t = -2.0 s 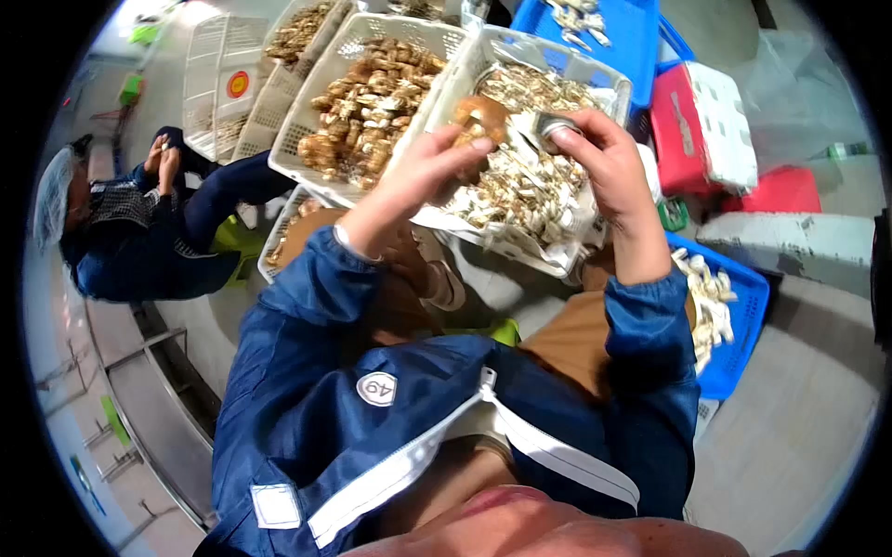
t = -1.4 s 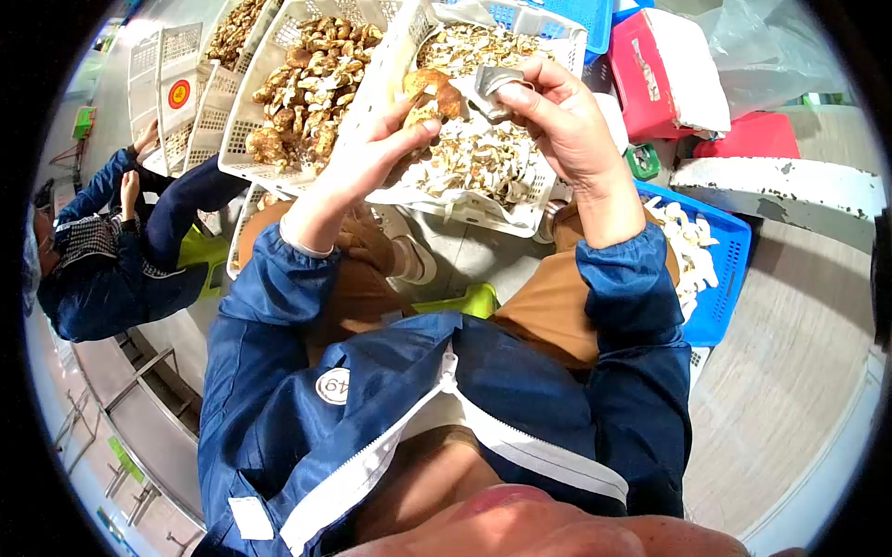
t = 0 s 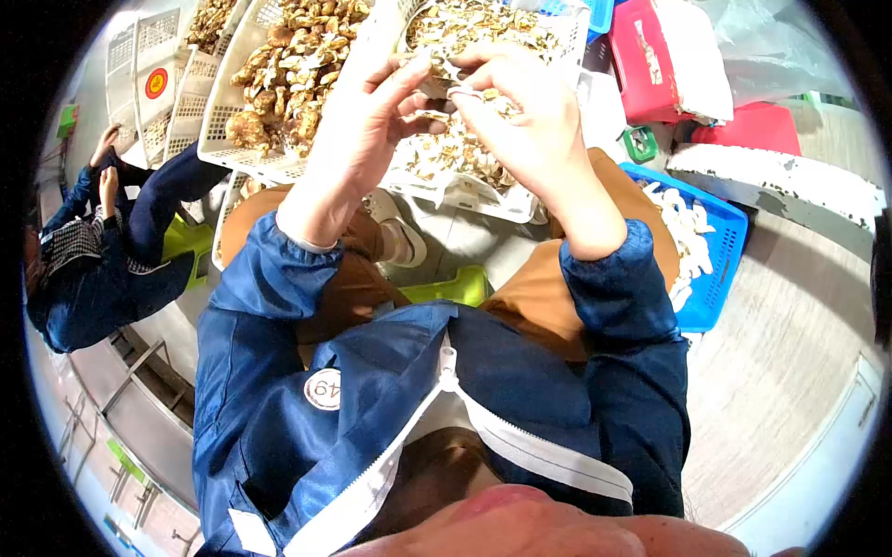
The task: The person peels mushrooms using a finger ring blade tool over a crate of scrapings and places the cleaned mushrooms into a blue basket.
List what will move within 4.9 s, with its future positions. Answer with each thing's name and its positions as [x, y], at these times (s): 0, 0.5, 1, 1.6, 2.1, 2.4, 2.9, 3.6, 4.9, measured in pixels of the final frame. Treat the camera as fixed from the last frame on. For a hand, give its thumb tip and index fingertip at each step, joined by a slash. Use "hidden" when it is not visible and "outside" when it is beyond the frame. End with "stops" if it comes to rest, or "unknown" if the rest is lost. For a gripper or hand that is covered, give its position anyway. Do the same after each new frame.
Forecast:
metal finger ring blade: [453, 86] [472, 78] [473, 78] [480, 83] [537, 51] [499, 86] [469, 98] [470, 98] [474, 105]
small mushroom piece: [435, 70] [438, 73] [432, 72] [446, 81] [437, 73] [427, 71] [437, 77] [452, 76] [436, 74]
left hand: [414, 63]/[424, 62] [446, 83]/[444, 60] [440, 84]/[437, 56] [429, 82]/[452, 49] [427, 82]/[447, 48] [424, 84]/[425, 49] [436, 101]/[439, 55] [441, 108]/[442, 63] [406, 73]/[429, 48]
right hand: [467, 97]/[478, 88] [488, 86]/[487, 78] [477, 88]/[481, 87] [485, 93]/[491, 93] [532, 66]/[537, 62] [497, 94]/[513, 87] [485, 111]/[495, 104] [489, 110]/[501, 99] [486, 114]/[488, 98]

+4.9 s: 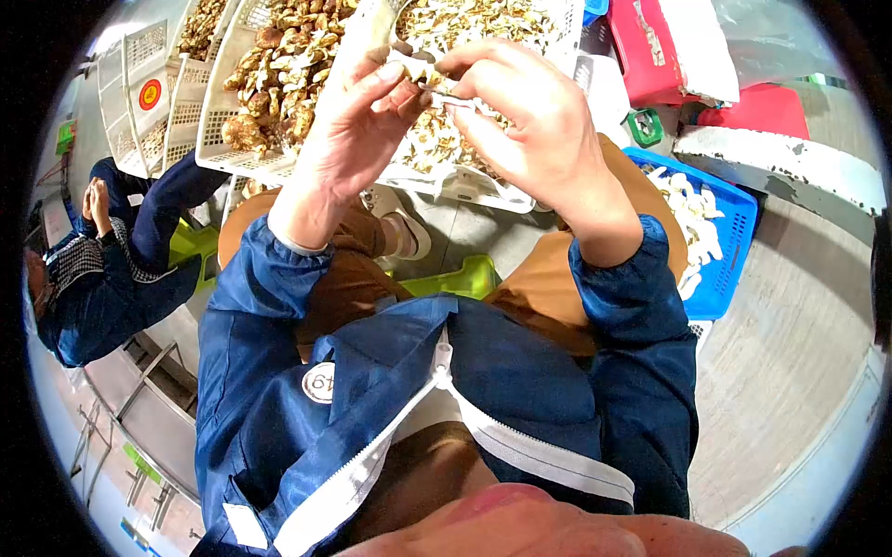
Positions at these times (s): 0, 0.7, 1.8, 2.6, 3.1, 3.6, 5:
metal finger ring blade: [453, 99] [507, 54] hidden [736, 221] [704, 258] [699, 176] [450, 47]
large brown-capped mushroom with long stem: hidden hidden [367, 138] [380, 125] [393, 130] [392, 112] [386, 88]
left hand: [381, 70]/[407, 42] [386, 79]/[418, 47] [376, 63]/[377, 36] [389, 99]/[380, 72] [371, 115]/[371, 104] [390, 112]/[384, 114] [386, 67]/[381, 58]
right hand: [467, 107]/[467, 90] [505, 54]/[509, 46] [502, 75]/[511, 75] [748, 228]/[745, 219] [717, 254]/[712, 253] [705, 181]/[697, 174] [458, 55]/[467, 53]

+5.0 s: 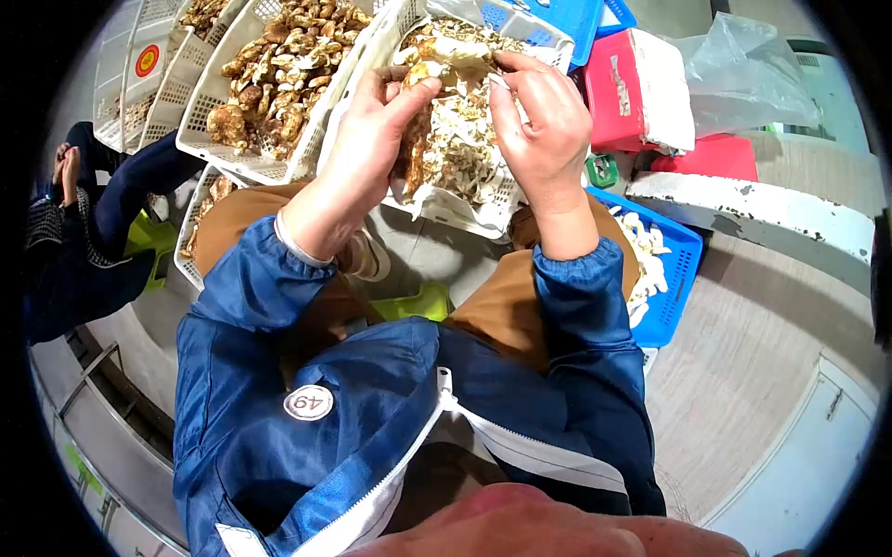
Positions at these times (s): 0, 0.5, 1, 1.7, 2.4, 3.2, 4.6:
metal finger ring blade: [495, 79] [504, 84] [511, 114] [502, 123] [526, 107] [508, 118] [504, 136]
large brown-capped mushroom with long stem: [424, 100] [436, 99] [429, 105] [429, 115] [425, 129] [428, 131] [428, 117]
left hand: [436, 82]/[420, 73] [445, 84]/[433, 78] [438, 113]/[435, 85] [442, 101]/[444, 87] [439, 119]/[444, 104] [454, 113]/[455, 117] [427, 114]/[428, 84]
right hand: [498, 87]/[508, 87] [507, 93]/[518, 88] [521, 119]/[517, 117] [508, 133]/[517, 124] [532, 109]/[524, 100] [507, 124]/[516, 111] [514, 150]/[513, 137]

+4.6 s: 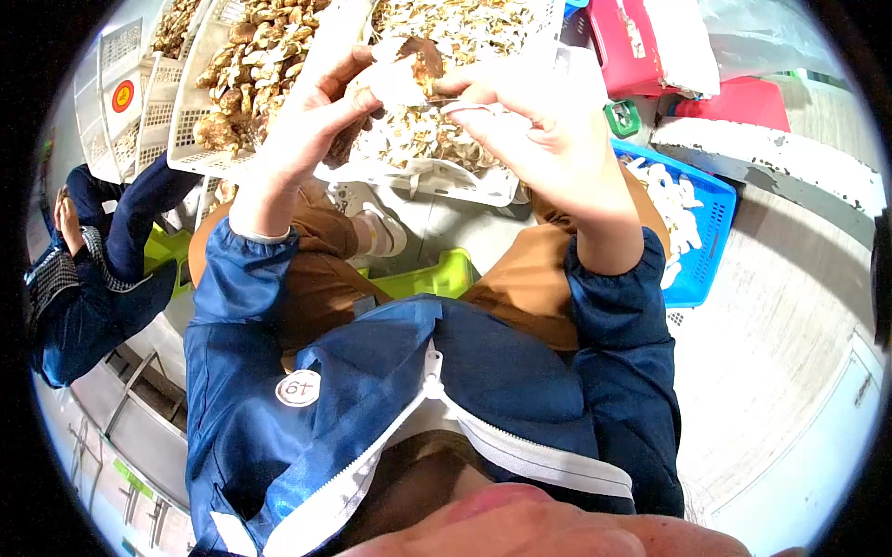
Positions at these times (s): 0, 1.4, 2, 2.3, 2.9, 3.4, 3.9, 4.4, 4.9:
metal finger ring blade: [453, 103] [448, 95] [440, 102] [453, 80] [448, 76] [454, 89] [457, 94] [493, 51] [462, 74]
left hand: [376, 91]/[378, 55] [389, 108]/[395, 70] [392, 108]/[396, 68] [404, 117]/[402, 75] [403, 119]/[402, 78] [360, 102]/[378, 60] [367, 92]/[379, 51] [367, 96]/[380, 59] [382, 100]/[392, 64]
right hand: [467, 118]/[468, 101] [464, 102]/[464, 94] [451, 110]/[459, 102] [457, 96]/[460, 85] [456, 92]/[457, 68] [466, 102]/[478, 90] [470, 111]/[471, 102] [496, 66]/[501, 62] [467, 85]/[467, 77]

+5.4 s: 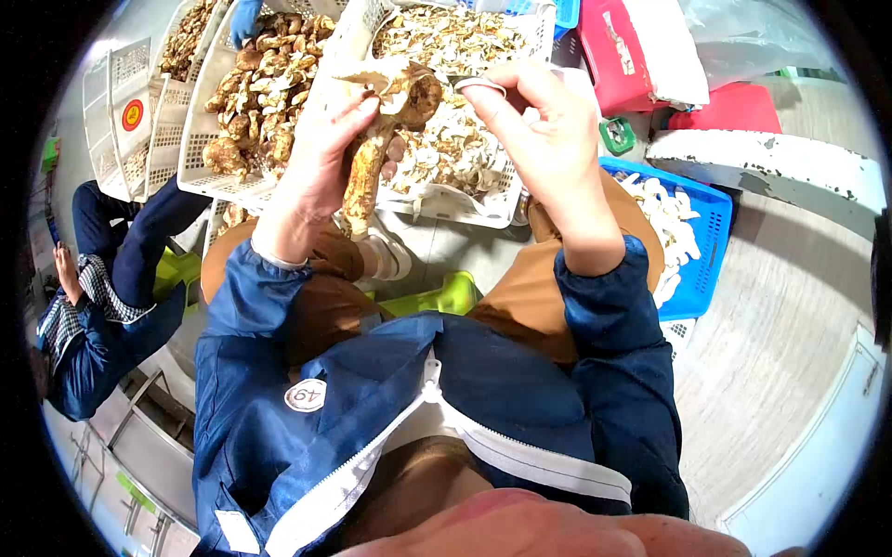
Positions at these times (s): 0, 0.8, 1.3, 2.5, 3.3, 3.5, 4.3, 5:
metal finger ring blade: [471, 84] [458, 96] [436, 112] [504, 81] [495, 84] [494, 93] [465, 117] [455, 122]
large brown-capped mushroom with long stem: [383, 123] [398, 138] [390, 139] [392, 139] [390, 125] [392, 123] [382, 113] [389, 114]
left hand: [369, 108]/[388, 93] [397, 115]/[416, 108] [399, 113]/[412, 102] [395, 110]/[419, 109] [405, 121]/[408, 92] [414, 125]/[415, 96] [389, 121]/[398, 109] [394, 130]/[397, 104]
right hand: [470, 100]/[480, 96] [459, 110]/[467, 98] [440, 124]/[445, 108] [508, 89]/[526, 88] [492, 83]/[500, 82] [494, 103]/[506, 99] [471, 126]/[477, 118] [462, 130]/[470, 118]

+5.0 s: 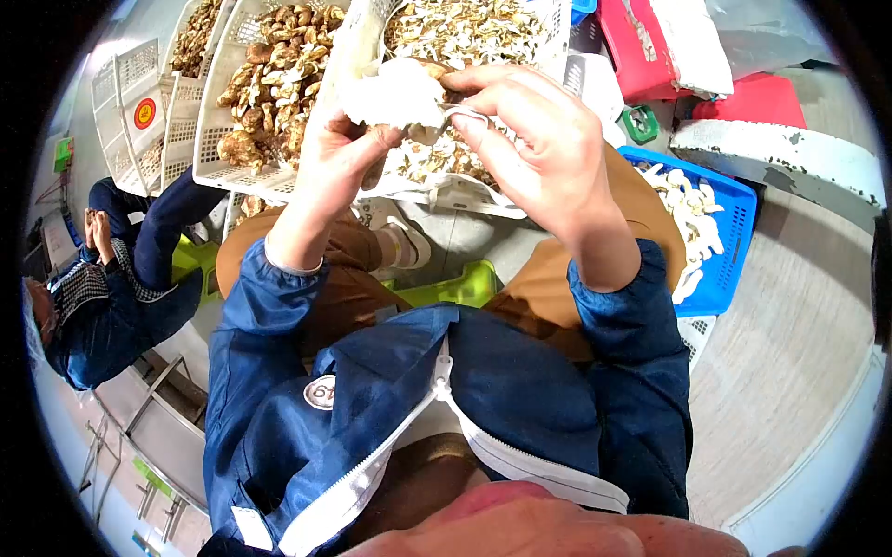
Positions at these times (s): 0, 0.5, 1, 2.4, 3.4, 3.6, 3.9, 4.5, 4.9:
metal finger ring blade: [457, 114] [463, 108] [483, 82] [443, 90] [434, 104] [437, 104] [462, 87] [448, 94] [457, 89]
large brown-capped mushroom with long stem: [393, 106] [399, 109] [389, 117] [431, 128] [423, 126] [420, 127] [410, 129] [423, 131] [425, 138]
left hand: [399, 123]/[401, 96] [401, 131]/[399, 97] [380, 105]/[402, 92] [423, 123]/[422, 106] [416, 118]/[434, 119] [412, 119]/[430, 120] [405, 112]/[426, 126] [424, 119]/[426, 102] [427, 128]/[428, 105]
right hand: [465, 123]/[473, 109] [468, 118]/[471, 100] [482, 90]/[505, 90] [448, 97]/[449, 82] [445, 103]/[452, 96] [441, 104]/[441, 94] [458, 93]/[464, 86] [458, 99]/[463, 90] [455, 92]/[460, 87]

